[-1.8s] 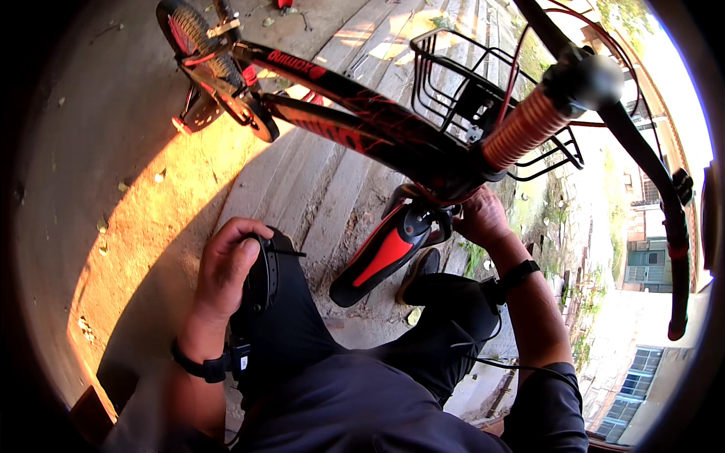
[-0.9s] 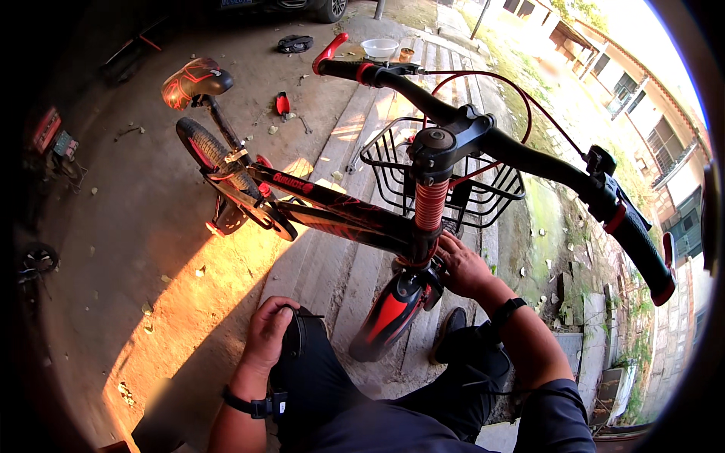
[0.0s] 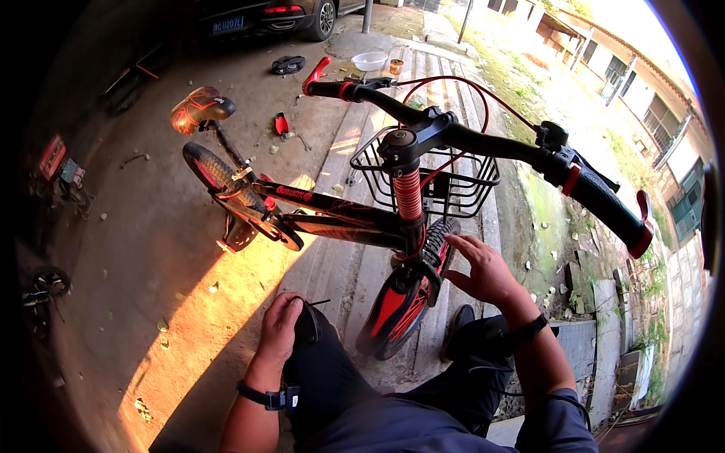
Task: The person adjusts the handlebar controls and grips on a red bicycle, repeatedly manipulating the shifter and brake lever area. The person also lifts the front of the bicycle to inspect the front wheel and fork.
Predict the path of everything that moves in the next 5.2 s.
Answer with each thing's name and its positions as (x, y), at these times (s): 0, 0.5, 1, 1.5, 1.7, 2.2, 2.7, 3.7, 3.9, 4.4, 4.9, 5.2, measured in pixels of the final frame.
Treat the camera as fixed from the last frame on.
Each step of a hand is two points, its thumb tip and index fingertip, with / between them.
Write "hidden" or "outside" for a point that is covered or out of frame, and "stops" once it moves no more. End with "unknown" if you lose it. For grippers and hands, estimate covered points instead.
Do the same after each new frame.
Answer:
red and black bicycle: (391, 230) (391, 230) (391, 230) (391, 230) (391, 230) (391, 230) (391, 230) (410, 233) (411, 233) (416, 233) stops
black folding hex key tool: (307, 320) (324, 320) (361, 322) (382, 312) (383, 314) (392, 316) (430, 319) (442, 312) (450, 308) (518, 298) stops
left hand: (297, 302)/(303, 300) (304, 302)/(316, 296) (344, 316)/(347, 291) (378, 321)/(363, 294) (384, 324)/(368, 300) (389, 323)/(379, 309) (368, 266)/(359, 248) (431, 167)/(418, 164) (430, 168)/(419, 164) (429, 168)/(418, 172) (427, 171)/(415, 173) (429, 173)/(414, 180)
right hand: (449, 276)/(448, 238) (407, 311)/(405, 274) (382, 336)/(380, 280) (388, 335)/(387, 285) (390, 332)/(388, 289) (390, 334)/(392, 305) (418, 335)/(420, 314) (432, 326)/(436, 307) (442, 321)/(443, 303) (520, 295)/(515, 290) stops

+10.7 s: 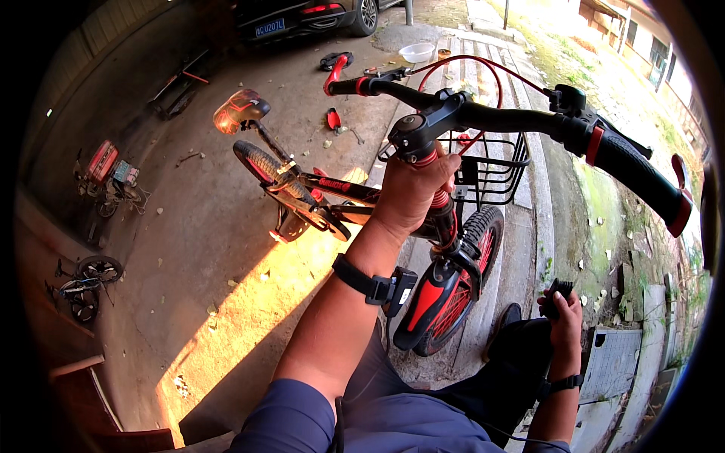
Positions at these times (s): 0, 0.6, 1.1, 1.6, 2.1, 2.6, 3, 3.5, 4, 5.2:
red and black bicycle: (436, 221) (436, 219) (437, 220) (438, 221) (437, 221) (437, 220) (438, 219) (436, 220) (409, 216) (409, 216)
left hand: (458, 161)/(446, 164) (459, 161)/(446, 165) (458, 160)/(445, 164) (457, 160)/(444, 163) (457, 160)/(443, 164) (456, 160)/(442, 160) (455, 160)/(441, 158) (455, 160)/(442, 151) (378, 227)/(366, 205) (354, 300)/(350, 294)

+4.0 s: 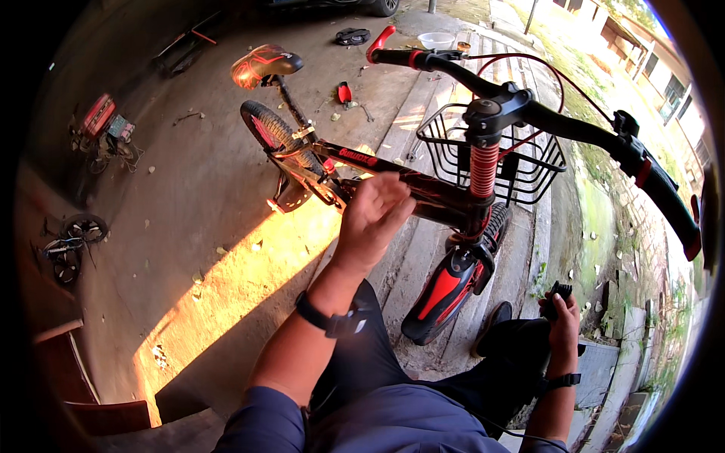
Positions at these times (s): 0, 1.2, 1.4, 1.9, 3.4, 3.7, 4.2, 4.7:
red and black bicycle: (447, 204) (447, 204) (447, 204) (447, 204) (447, 204) (447, 204) (449, 182) (447, 176)
black folding hex key tool: (556, 299) (549, 294) (549, 294) (549, 296) (383, 290) (372, 290) (291, 295) (248, 239)
left hand: (412, 209)/(399, 184) (366, 282)/(363, 276) (366, 282)/(363, 275) (366, 280)/(363, 275) (379, 276)/(389, 273) (367, 273)/(376, 275) (300, 276)/(306, 277) (271, 229)/(274, 224)
right hand: (558, 296)/(556, 291) (549, 289)/(548, 287) (549, 289)/(548, 288) (550, 289)/(549, 288) (509, 264)/(500, 236) (588, 230)/(568, 228) (645, 283)/(620, 302) (676, 268)/(685, 208)

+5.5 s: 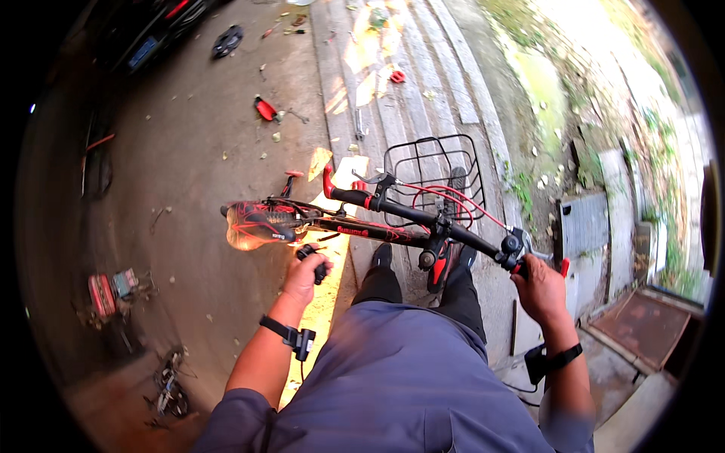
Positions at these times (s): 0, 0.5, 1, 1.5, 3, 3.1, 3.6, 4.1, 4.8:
black folding hex key tool: (314, 263) (289, 245) (292, 247) (370, 231) (406, 241) stops
left hand: (320, 255)/(317, 246) (297, 238)/(294, 228) (303, 241)/(303, 229) (384, 239)/(387, 222) (415, 255)/(420, 236) stops
right hand: (514, 279)/(526, 261) (492, 313)/(508, 302) (466, 319)/(485, 314) (459, 326)/(482, 322) (478, 331)/(490, 332) (473, 330)/(497, 331) (460, 330)/(488, 329) (459, 328)/(486, 329) (478, 324)/(500, 313)

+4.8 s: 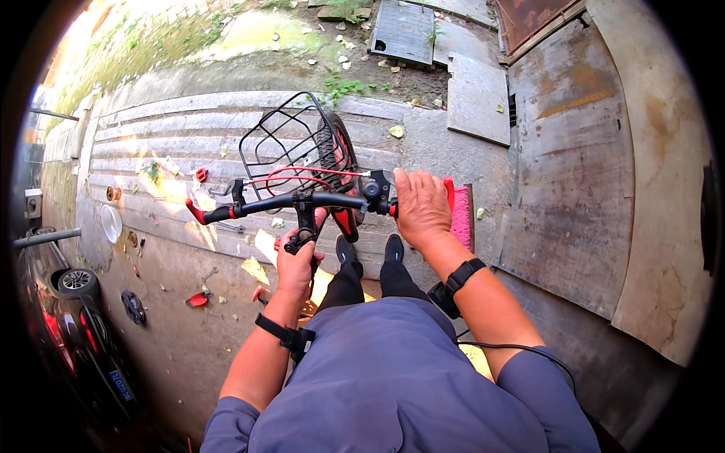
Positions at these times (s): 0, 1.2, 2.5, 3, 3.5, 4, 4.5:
black folding hex key tool: (297, 243) (297, 244) (292, 258) (248, 258) (242, 242) (269, 249) (281, 252)
left hand: (312, 242)/(302, 228) (313, 245)/(304, 229) (301, 247)/(293, 238) (241, 253)/(241, 240) (238, 235)/(235, 229) (265, 245)/(257, 235) (278, 247)/(267, 238)
right hand: (406, 199)/(400, 172) (409, 198)/(403, 179) (410, 208)/(401, 164) (405, 218)/(401, 166) (398, 206)/(394, 169) (398, 200)/(387, 171) (378, 194)/(367, 166)

